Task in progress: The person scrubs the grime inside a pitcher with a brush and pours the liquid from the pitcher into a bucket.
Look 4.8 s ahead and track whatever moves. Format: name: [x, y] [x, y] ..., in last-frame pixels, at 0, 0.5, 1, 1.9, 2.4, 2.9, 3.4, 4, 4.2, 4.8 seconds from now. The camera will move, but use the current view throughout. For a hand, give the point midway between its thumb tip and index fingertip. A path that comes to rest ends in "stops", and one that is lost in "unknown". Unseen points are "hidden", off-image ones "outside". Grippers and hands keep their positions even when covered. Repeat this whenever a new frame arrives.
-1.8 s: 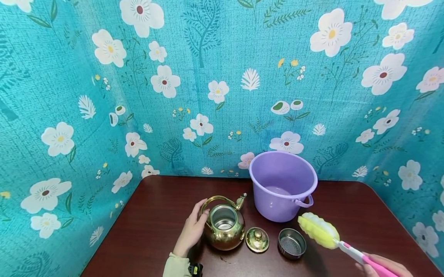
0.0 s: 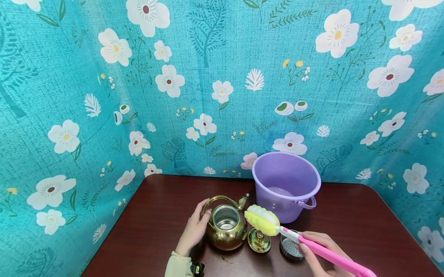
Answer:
sponge brush with pink handle: [300, 239] [288, 232] [276, 228] [263, 220] [257, 220] [251, 220] [245, 220] [240, 218] [239, 220] [237, 221]
right hand: [306, 238] [294, 234] [280, 232] [266, 223] [260, 222] [253, 221] [245, 220] [239, 220] [238, 221] [236, 222]

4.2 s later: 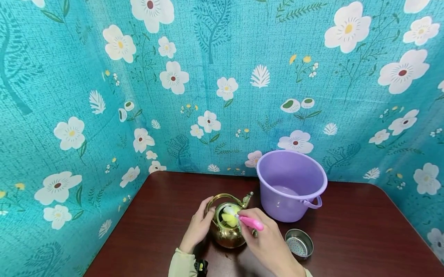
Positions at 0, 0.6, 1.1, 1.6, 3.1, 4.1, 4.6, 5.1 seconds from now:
sponge brush with pink handle: [243, 219] [241, 221] [244, 220] [247, 218] [247, 208] [243, 194] [238, 197] [231, 205]
right hand: [242, 220] [240, 221] [244, 221] [249, 220] [249, 206] [242, 194] [239, 199] [233, 209]

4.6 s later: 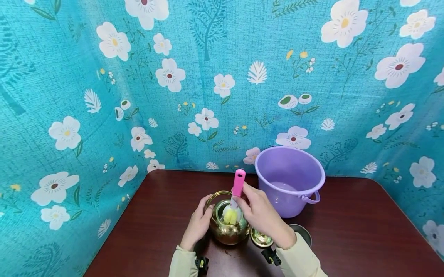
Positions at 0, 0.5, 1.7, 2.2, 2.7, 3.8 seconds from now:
sponge brush with pink handle: [236, 195] [229, 202] [234, 204] stops
right hand: [237, 196] [231, 206] [234, 208] [235, 206] [234, 208] [236, 211]

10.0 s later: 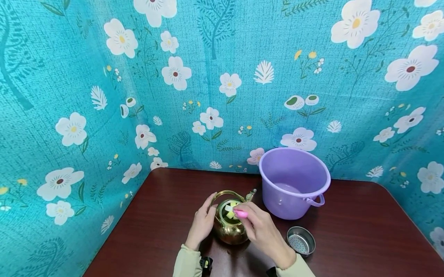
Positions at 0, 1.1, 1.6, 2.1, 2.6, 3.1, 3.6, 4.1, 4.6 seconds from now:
sponge brush with pink handle: [237, 212] [239, 209] [238, 209] [241, 207] [241, 207] [235, 210] [231, 208] [237, 203] [244, 201]
right hand: [239, 213] [240, 214] [240, 215] [242, 213] [243, 213] [237, 212] [233, 211] [240, 207] [246, 203]

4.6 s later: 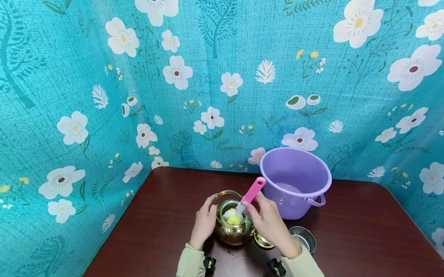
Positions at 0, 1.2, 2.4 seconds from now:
sponge brush with pink handle: [245, 201] [243, 210] [235, 213]
right hand: [247, 203] [246, 213] [238, 212]

